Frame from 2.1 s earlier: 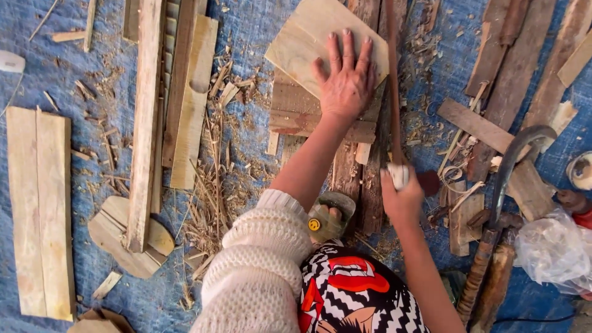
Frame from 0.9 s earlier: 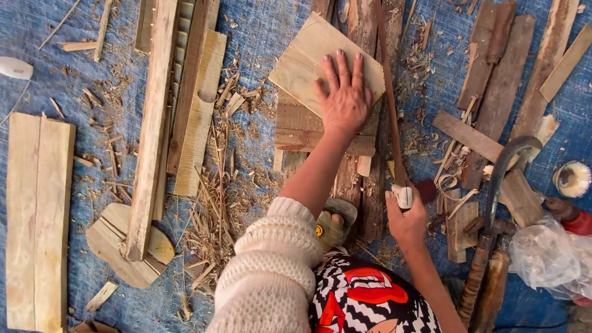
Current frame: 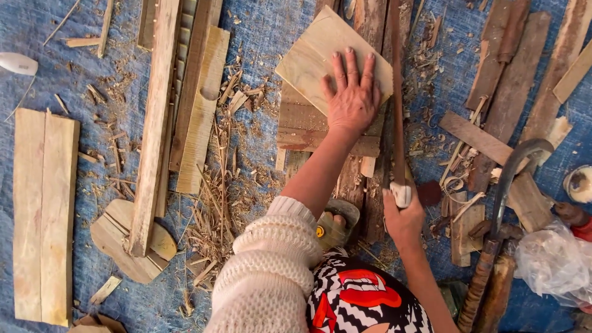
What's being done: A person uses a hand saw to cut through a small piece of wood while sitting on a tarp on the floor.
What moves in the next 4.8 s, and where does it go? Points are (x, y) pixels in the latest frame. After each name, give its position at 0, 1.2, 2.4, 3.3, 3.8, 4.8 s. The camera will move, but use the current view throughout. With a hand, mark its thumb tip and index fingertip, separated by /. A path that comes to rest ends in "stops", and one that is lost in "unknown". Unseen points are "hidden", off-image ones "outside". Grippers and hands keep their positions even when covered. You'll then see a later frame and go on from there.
hand saw with white-collared black handle: (399, 134) (393, 135) (459, 154) stops
pale rectangular wooden board: (331, 63) (325, 73) (363, 62) (368, 62) (367, 57) (352, 81)
darker brown joined wooden panel: (325, 118) (325, 118) (325, 118) (325, 118) (325, 118) (372, 117)
narrow light brown rough plank: (310, 88) (310, 88) (311, 112) stops
left hand: (377, 84)/(368, 53) (305, 97)/(273, 69) (295, 142)/(281, 136) (328, 67)/(306, 67) (351, 75)/(303, 51) (374, 120)/(361, 78)
right hand: (386, 194)/(397, 184) (381, 193)/(398, 182) (423, 204)/(444, 198) (367, 220)/(381, 198) (386, 185)/(393, 176) (383, 133)/(400, 128)

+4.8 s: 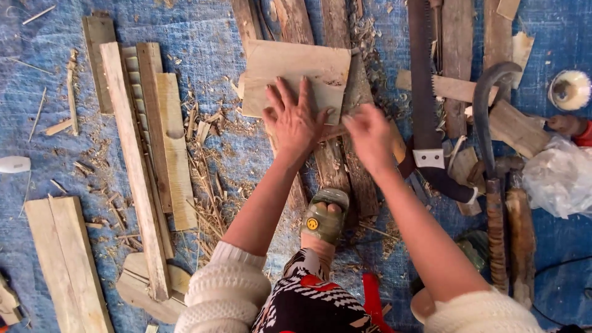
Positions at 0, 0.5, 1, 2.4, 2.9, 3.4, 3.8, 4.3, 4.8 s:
hand saw with white-collared black handle: (423, 106) (420, 102) (410, 104) (362, 95) (365, 103) (364, 92) stops
darker brown joined wooden panel: (328, 106) (306, 122) stops
left hand: (329, 109)/(302, 76) (337, 118)/(321, 65) (334, 120)/(322, 61) (322, 107)/(329, 65) (328, 111)/(329, 63) (329, 112)/(330, 63) (331, 113)/(331, 62) (322, 102)/(331, 63) (338, 116)/(332, 63)
right hand: (344, 118)/(361, 107) (418, 179)/(443, 165) (402, 173)/(407, 165) (375, 155)/(386, 140) (375, 164)/(385, 153) (378, 152)/(387, 138) (378, 152)/(386, 139) (376, 152)/(384, 138) (378, 152)/(390, 138)

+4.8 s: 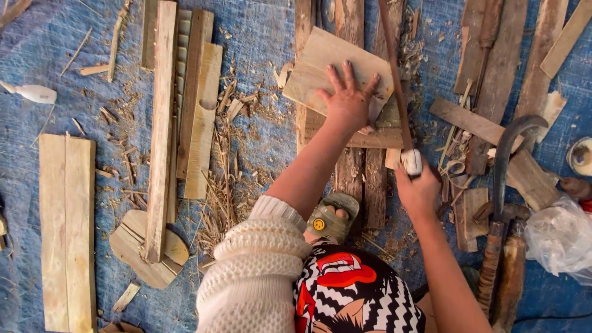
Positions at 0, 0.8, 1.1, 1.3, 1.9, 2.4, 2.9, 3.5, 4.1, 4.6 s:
hand saw with white-collared black handle: (401, 105) (405, 108) (405, 104) (408, 122) (408, 103) (399, 124) (391, 125) (390, 115) (394, 143) (397, 139)
pale rectangular wooden board: (337, 78) (341, 78) (341, 75) (342, 75) (345, 78) (334, 82) (328, 90) (329, 90) (329, 87) (329, 84)
left hand: (369, 124)/(377, 73) (365, 110)/(381, 74) (368, 110)/(383, 74) (372, 120)/(384, 73) (370, 127)/(385, 80) (356, 130)/(372, 88) (355, 121)/(364, 85) (359, 113)/(367, 82) (364, 118)/(365, 83) (367, 115)/(370, 80)
right hand: (399, 167)/(413, 157) (401, 170)/(413, 163) (403, 166)/(413, 154) (404, 184)/(415, 175) (403, 164)/(413, 162) (393, 184)/(410, 177) (388, 183)/(410, 173) (389, 174)/(400, 163) (387, 204)/(406, 193) (394, 202)/(404, 193)

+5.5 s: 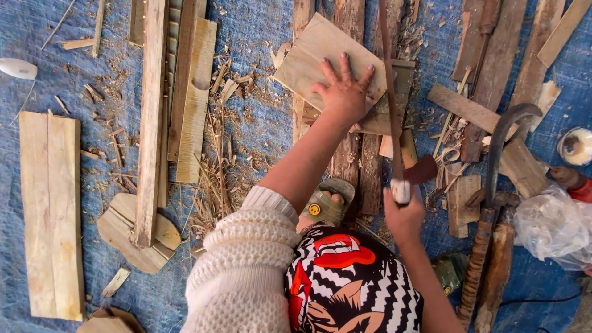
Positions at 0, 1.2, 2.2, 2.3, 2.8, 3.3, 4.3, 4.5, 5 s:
hand saw with white-collared black handle: (394, 130) (395, 121) (397, 129) (398, 103) (399, 95) (393, 93) (407, 128) (406, 131) (401, 127)
right hand: (387, 194)/(394, 190) (390, 185)/(401, 173) (391, 192)/(401, 181) (394, 164)/(403, 159) (393, 157)/(402, 148) (389, 153)/(400, 144) (400, 193)/(410, 183) (400, 194)/(410, 184) (394, 189)/(402, 179)

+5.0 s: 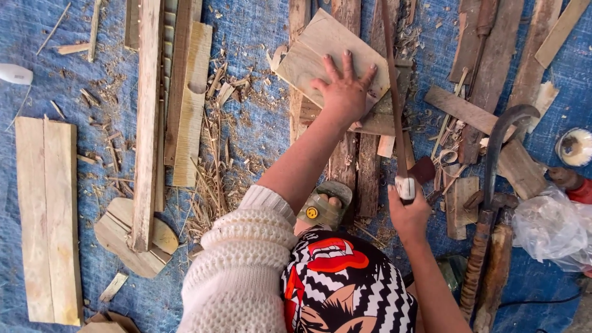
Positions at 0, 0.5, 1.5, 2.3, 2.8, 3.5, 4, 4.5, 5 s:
hand saw with white-collared black handle: (398, 128) (399, 118) (397, 95) (391, 111) (388, 103) (397, 127) (399, 121) (396, 134) (395, 123)
left hand: (360, 95)/(375, 63) (356, 96)/(376, 63) (360, 107)/(376, 63) (367, 77)/(358, 48) (368, 79)/(362, 47) (368, 75)/(360, 46) (375, 76)/(368, 47) stops
right hand: (391, 190)/(399, 180) (393, 178)/(404, 167) (396, 159)/(408, 144) (386, 171)/(397, 159) (384, 162)/(397, 152) (391, 190)/(406, 177) (391, 182)/(402, 172) (387, 195)/(398, 184) (387, 184)/(397, 172)

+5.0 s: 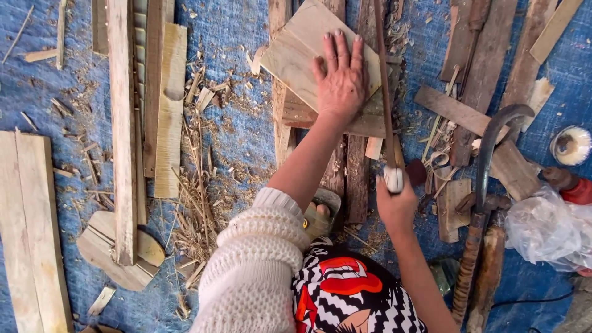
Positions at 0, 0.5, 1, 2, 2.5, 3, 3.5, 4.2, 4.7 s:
hand saw with white-collared black handle: (388, 118) (387, 109) (387, 109) (390, 123) (389, 118) (370, 113) (377, 130) (374, 115) (373, 107)
pale rectangular wooden board: (320, 57) (319, 55) (321, 55) (321, 52) (320, 48) (295, 52) (297, 49) stops
left hand: (363, 69)/(356, 35) (361, 68)/(355, 35) (364, 67)/(357, 35) (362, 65)/(356, 34) (358, 59)/(354, 28) (345, 58)/(327, 27) (347, 56)/(331, 26) stops
right hand: (380, 182)/(390, 169) (381, 170)/(393, 157) (379, 172)/(385, 174) (380, 188)/(391, 178) (379, 179)/(391, 168) (366, 179)/(374, 164) (375, 194)/(385, 180) (372, 182)/(381, 167) (369, 171)/(376, 159)

